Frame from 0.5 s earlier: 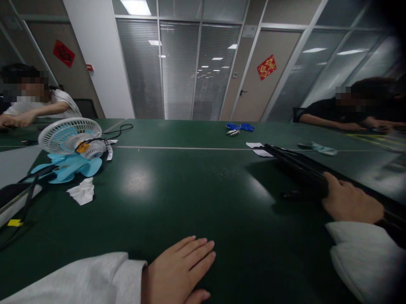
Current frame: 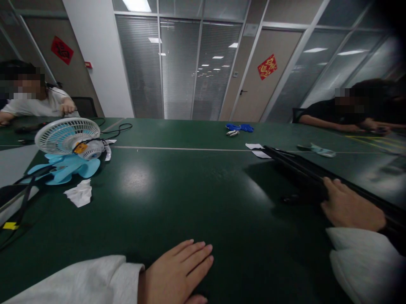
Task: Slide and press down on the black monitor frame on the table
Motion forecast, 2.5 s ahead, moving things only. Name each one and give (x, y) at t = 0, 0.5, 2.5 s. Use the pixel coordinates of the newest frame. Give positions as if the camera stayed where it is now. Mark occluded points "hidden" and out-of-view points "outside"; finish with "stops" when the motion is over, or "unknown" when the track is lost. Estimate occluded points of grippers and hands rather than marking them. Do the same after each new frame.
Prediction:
black LG monitor frame: (308, 174) (307, 167) (196, 201)

